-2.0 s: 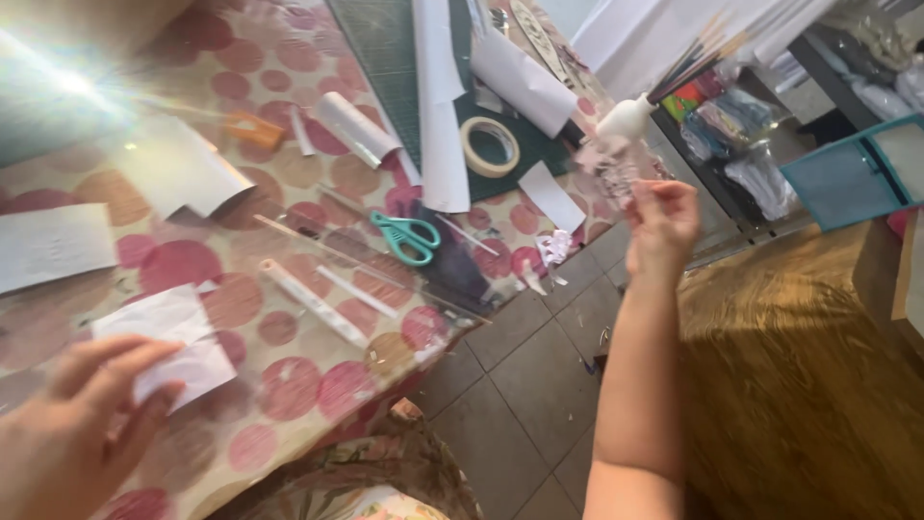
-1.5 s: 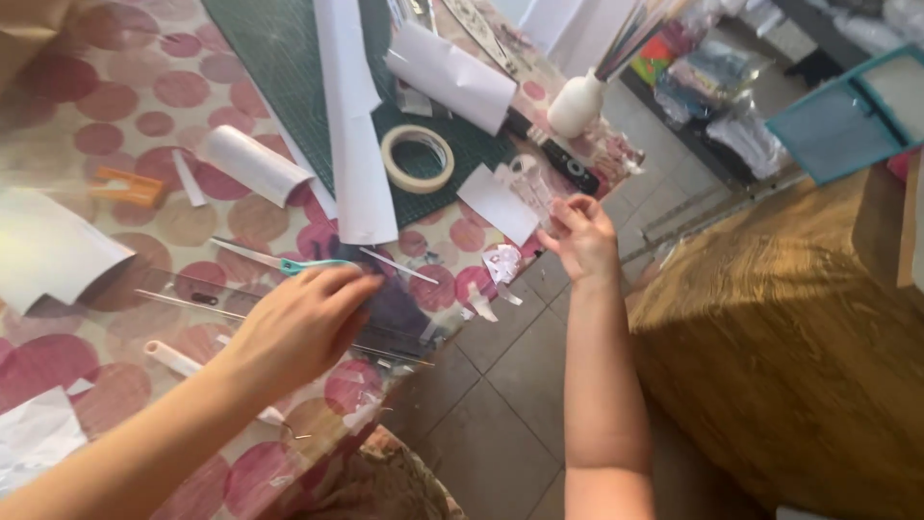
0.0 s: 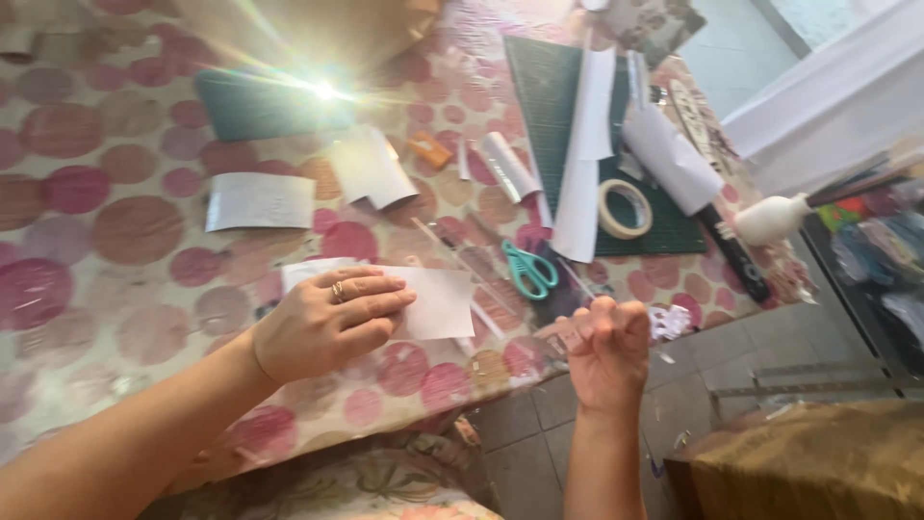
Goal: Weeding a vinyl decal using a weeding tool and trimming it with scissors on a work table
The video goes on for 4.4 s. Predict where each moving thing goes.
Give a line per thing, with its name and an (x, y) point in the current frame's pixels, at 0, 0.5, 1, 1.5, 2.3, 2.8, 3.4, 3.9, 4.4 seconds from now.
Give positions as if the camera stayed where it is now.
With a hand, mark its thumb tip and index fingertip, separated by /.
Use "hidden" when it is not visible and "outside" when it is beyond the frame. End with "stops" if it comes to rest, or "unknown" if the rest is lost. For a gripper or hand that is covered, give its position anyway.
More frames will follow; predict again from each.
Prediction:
lettered decal on transfer tape: (556, 341) (466, 327) (394, 317) (389, 316) (389, 313) (388, 306) (395, 308) (399, 334) (397, 323)
plain white backing paper: (430, 302) (394, 316) (387, 315) (385, 315) hidden hidden hidden hidden hidden
left hand: (398, 320)/(394, 325) (355, 307)/(368, 297) (353, 289)/(374, 283) (347, 284)/(379, 273) (373, 315)/(373, 304) (376, 310)/(374, 304) (377, 326)/(380, 315) (373, 347)/(375, 339) (370, 336)/(371, 332)
right hand: (601, 327)/(622, 334) (507, 320)/(525, 317) (430, 311)/(444, 309) (427, 313)/(444, 311) (432, 316)/(473, 267) (398, 331)/(461, 272) (421, 330)/(467, 276) (417, 316)/(467, 255) (540, 278)/(544, 268)

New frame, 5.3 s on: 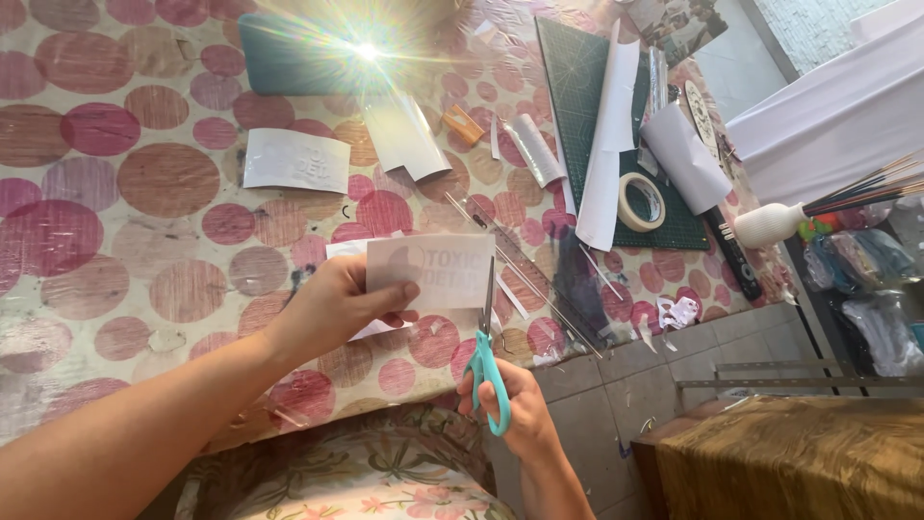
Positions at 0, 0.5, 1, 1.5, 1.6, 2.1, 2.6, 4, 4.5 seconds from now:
teal-handled scissors: (485, 354) (487, 353) (537, 318) (508, 312) (513, 319) (550, 331) (555, 334) (454, 369) (461, 365)
lettered decal on transfer tape: (430, 272) (435, 295) (445, 329) (426, 289) (422, 297) (453, 304) (459, 306) (418, 271) (428, 286)
curved white vinyl sheet with lettering: (296, 160) (296, 160) (296, 160) (296, 160) (296, 160) (307, 137) (302, 168) (290, 166) (290, 166)
left hand: (413, 291)/(419, 293) (418, 310)/(419, 318) (418, 337)/(420, 342) (429, 335)/(448, 306) (414, 304)/(427, 290) (281, 142)/(287, 131) (276, 185)/(301, 154) (419, 306)/(433, 253) (424, 322)/(442, 266)
right hand: (483, 383)/(462, 390) (472, 372)/(466, 389) (526, 342)/(493, 340) (450, 333)/(475, 307) (451, 338)/(473, 313) (481, 345)/(506, 322) (485, 349)/(513, 325) (442, 404)/(434, 414) (435, 396)/(441, 412)

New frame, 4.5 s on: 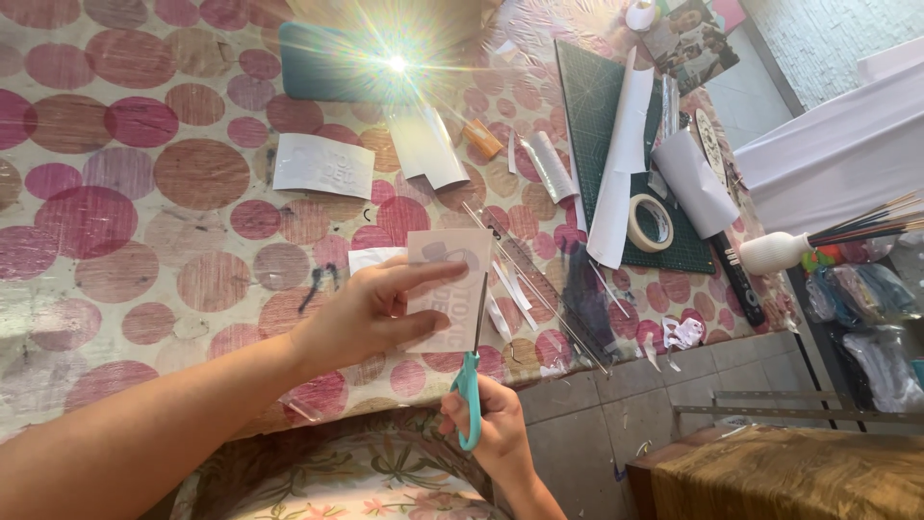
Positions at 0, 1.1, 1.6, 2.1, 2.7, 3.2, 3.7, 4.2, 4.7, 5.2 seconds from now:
teal-handled scissors: (471, 370) (513, 382) (502, 396) (501, 395) (525, 343) (544, 334) (469, 401) (471, 390) (475, 386) (482, 387)
lettered decal on transfer tape: (448, 289) (440, 315) (430, 348) (427, 351) (430, 380) (458, 305) (437, 278) (445, 299) (449, 311) (457, 333)
left hand: (442, 323)/(462, 270) (443, 332)/(455, 309) (437, 363)/(467, 336) (435, 366)/(466, 341) (434, 398)/(451, 363) (449, 361)/(462, 352) (432, 317)/(449, 282) (438, 336)/(461, 299) (442, 349)/(466, 309) (448, 374)/(474, 332)
right hand: (445, 398)/(449, 415) (501, 415)/(500, 423) (497, 434)/(513, 449) (492, 436)/(518, 446) (491, 388)/(484, 366) (478, 342)/(507, 321) (462, 434)/(445, 432) (460, 423)/(449, 434) (453, 415)/(455, 433) (456, 399)/(460, 417)

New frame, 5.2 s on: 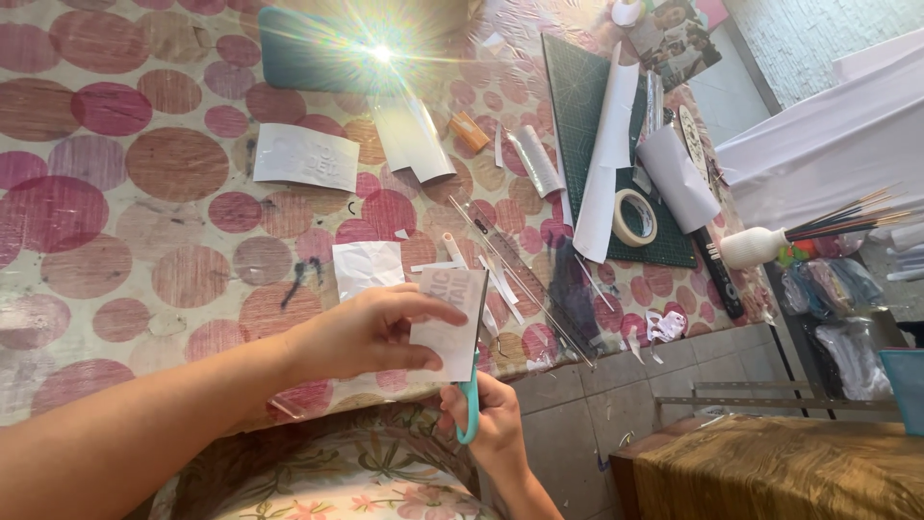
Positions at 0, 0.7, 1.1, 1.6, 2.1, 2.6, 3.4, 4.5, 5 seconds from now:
teal-handled scissors: (471, 378) (546, 298) stops
lettered decal on transfer tape: (446, 324) (442, 329) (452, 328) (451, 348) (463, 353) (505, 88) (488, 101) stops
crumpled white paper: (368, 270) (368, 270) (368, 270) (368, 270) (368, 270) (368, 270) (368, 270) (368, 270) (381, 287)
small curled glossy sheet: (534, 160) (534, 160) (534, 160) (534, 160) (534, 160) (534, 160) (450, 232) (543, 202) (641, 222)
left hand: (436, 365)/(462, 323) (434, 365)/(456, 315) (440, 373)/(444, 351) (436, 391)/(446, 379) (429, 388)/(439, 392) (428, 332)/(444, 333) (416, 289)/(408, 222) (406, 271)/(410, 256) (376, 270)/(360, 228)
right hand: (444, 390)/(448, 409) (533, 325)/(556, 326) (484, 340)/(480, 321) (494, 291)/(493, 298) (479, 325)/(481, 319) (528, 99)/(534, 96) (477, 254)/(472, 226) (575, 210)/(583, 198) (657, 231)/(668, 237)

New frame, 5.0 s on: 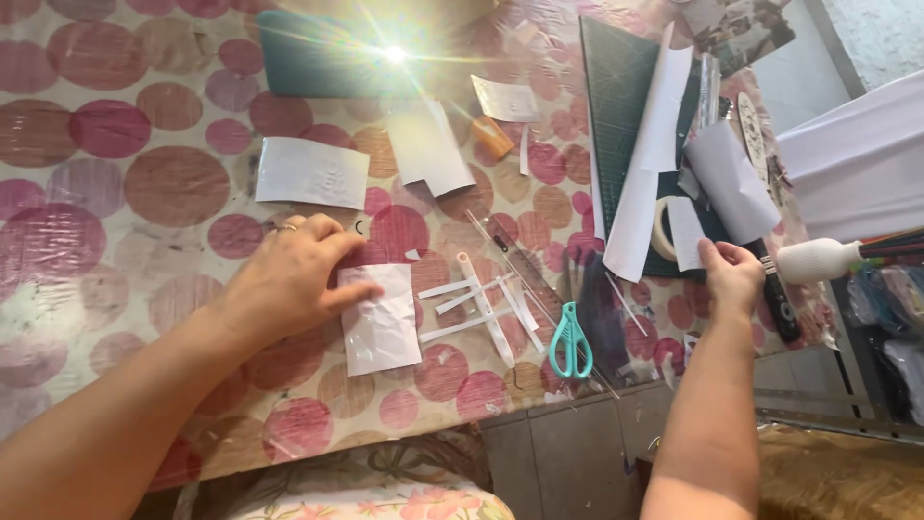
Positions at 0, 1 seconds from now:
left hand: (377, 295)/(364, 246) (384, 301)/(371, 291)
right hand: (703, 242)/(715, 248) (739, 243)/(744, 250)

